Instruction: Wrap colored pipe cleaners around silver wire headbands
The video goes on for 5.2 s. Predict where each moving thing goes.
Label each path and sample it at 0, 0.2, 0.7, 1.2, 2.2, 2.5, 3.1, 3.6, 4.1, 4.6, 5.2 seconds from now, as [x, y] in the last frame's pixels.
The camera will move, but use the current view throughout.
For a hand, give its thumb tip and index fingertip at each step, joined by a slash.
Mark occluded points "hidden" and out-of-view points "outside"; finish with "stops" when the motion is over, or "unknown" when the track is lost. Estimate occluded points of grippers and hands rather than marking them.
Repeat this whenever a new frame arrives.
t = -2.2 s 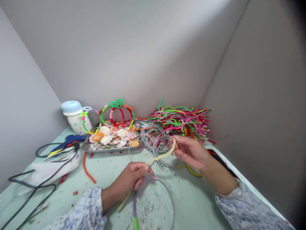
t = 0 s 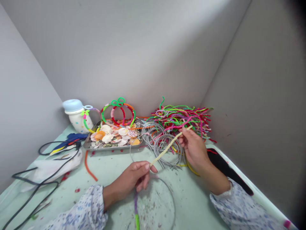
pale yellow pipe cleaner: [160, 156] [170, 146] [172, 140] [163, 141] [167, 142] [168, 142] [166, 142] [165, 143] [164, 144] stops
silver wire headband partly wrapped in green and purple: [155, 178] [155, 176] [154, 177] [154, 177] [155, 176] [152, 169] [151, 166] [151, 166] [151, 167] [151, 168] [151, 169]
left hand: [151, 164]/[157, 173] [151, 164]/[156, 173] [150, 164]/[155, 172] [151, 165]/[154, 174] [153, 174]/[156, 175] [150, 167]/[155, 167] [151, 166]/[153, 169] [152, 166]/[155, 168] [151, 167]/[154, 169] [153, 170]/[153, 173] [152, 170]/[152, 174]
right hand: [182, 128]/[180, 132] [189, 125]/[188, 132] [158, 150]/[158, 156] [154, 161]/[154, 160] [159, 157]/[159, 160] [160, 158]/[161, 161] [157, 162]/[158, 165] [156, 161]/[157, 165] [155, 162]/[155, 165] [154, 164]/[154, 167] [153, 165]/[154, 168]

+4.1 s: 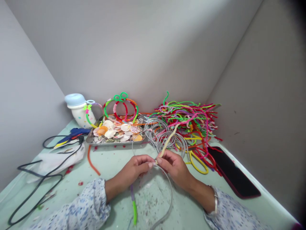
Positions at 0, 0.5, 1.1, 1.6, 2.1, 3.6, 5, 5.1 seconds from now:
pale yellow pipe cleaner: [167, 141] [167, 141] [166, 140] [165, 140] [165, 140] [165, 141] [164, 121] [170, 124]
left hand: [154, 164]/[156, 166] [155, 167]/[156, 170] [155, 167]/[155, 171] [154, 165]/[152, 168] [154, 164]/[152, 169] [154, 166]/[152, 172] [154, 164]/[151, 169] [154, 164]/[152, 169]
right hand: [158, 159]/[158, 162] [156, 161]/[157, 164] [156, 162]/[157, 165] [156, 165]/[155, 162] [155, 165]/[157, 166] [158, 167]/[155, 168] [174, 140]/[171, 137] [167, 147]/[164, 146]

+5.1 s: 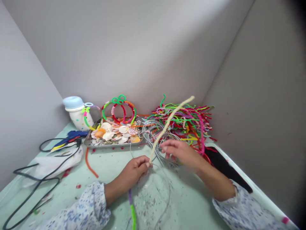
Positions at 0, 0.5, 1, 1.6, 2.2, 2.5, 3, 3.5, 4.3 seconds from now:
pale yellow pipe cleaner: [167, 125] [167, 124] [147, 124] [164, 126] [162, 131] [162, 132] [163, 133] [165, 135] [165, 135]
left hand: [152, 164]/[149, 169] [151, 163]/[150, 169] [152, 164]/[150, 170] [153, 166]/[149, 173] [153, 166]/[151, 173] [153, 167]/[151, 174] [153, 167]/[152, 173] [153, 172]/[155, 172] [153, 167]/[157, 170]
right hand: [164, 148]/[161, 147] [155, 166]/[152, 163] [158, 166]/[149, 165] [156, 164]/[152, 166] [155, 161]/[155, 163] [155, 160]/[155, 162] [154, 160]/[155, 162] [153, 158]/[155, 162] [154, 157]/[155, 160]

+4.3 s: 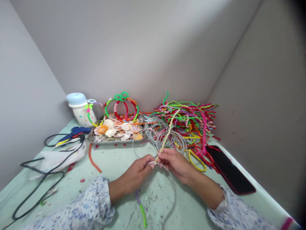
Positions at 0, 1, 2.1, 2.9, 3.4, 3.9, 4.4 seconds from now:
right hand: [157, 154]/[158, 157] [158, 166]/[156, 160] [156, 156]/[158, 160] stops

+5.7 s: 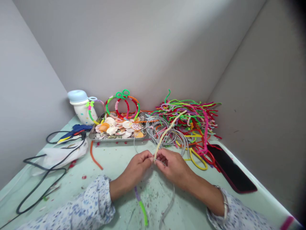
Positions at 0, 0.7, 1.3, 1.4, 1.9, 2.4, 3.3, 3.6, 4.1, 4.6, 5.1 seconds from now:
pale yellow pipe cleaner: [166, 131] [170, 122] [166, 128] [168, 128] [166, 129] [163, 129] [183, 124] [194, 124] [211, 164] [172, 194] [161, 195]
right hand: [157, 162]/[156, 161] [158, 160]/[156, 162] [157, 160]/[156, 161] [157, 160]/[156, 161] [158, 155]/[157, 156] [157, 155]/[157, 158] [157, 155]/[155, 158] [155, 159]/[153, 161] [157, 163]/[153, 165] [159, 159]/[153, 158] [157, 161]/[156, 162]

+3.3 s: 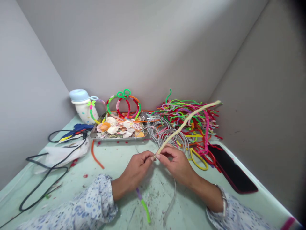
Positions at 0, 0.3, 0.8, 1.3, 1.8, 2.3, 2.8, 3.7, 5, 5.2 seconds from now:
pale yellow pipe cleaner: [184, 124] [195, 124] [212, 164] [173, 194] [162, 194] [158, 195] stops
right hand: [158, 155]/[156, 158] [157, 158]/[155, 161] [158, 163]/[154, 164] [160, 158]/[154, 157] [158, 161]/[157, 162] [160, 162]/[157, 163] [160, 162]/[159, 164] [162, 161]/[159, 163] [154, 164]/[155, 158] [153, 162]/[156, 157]

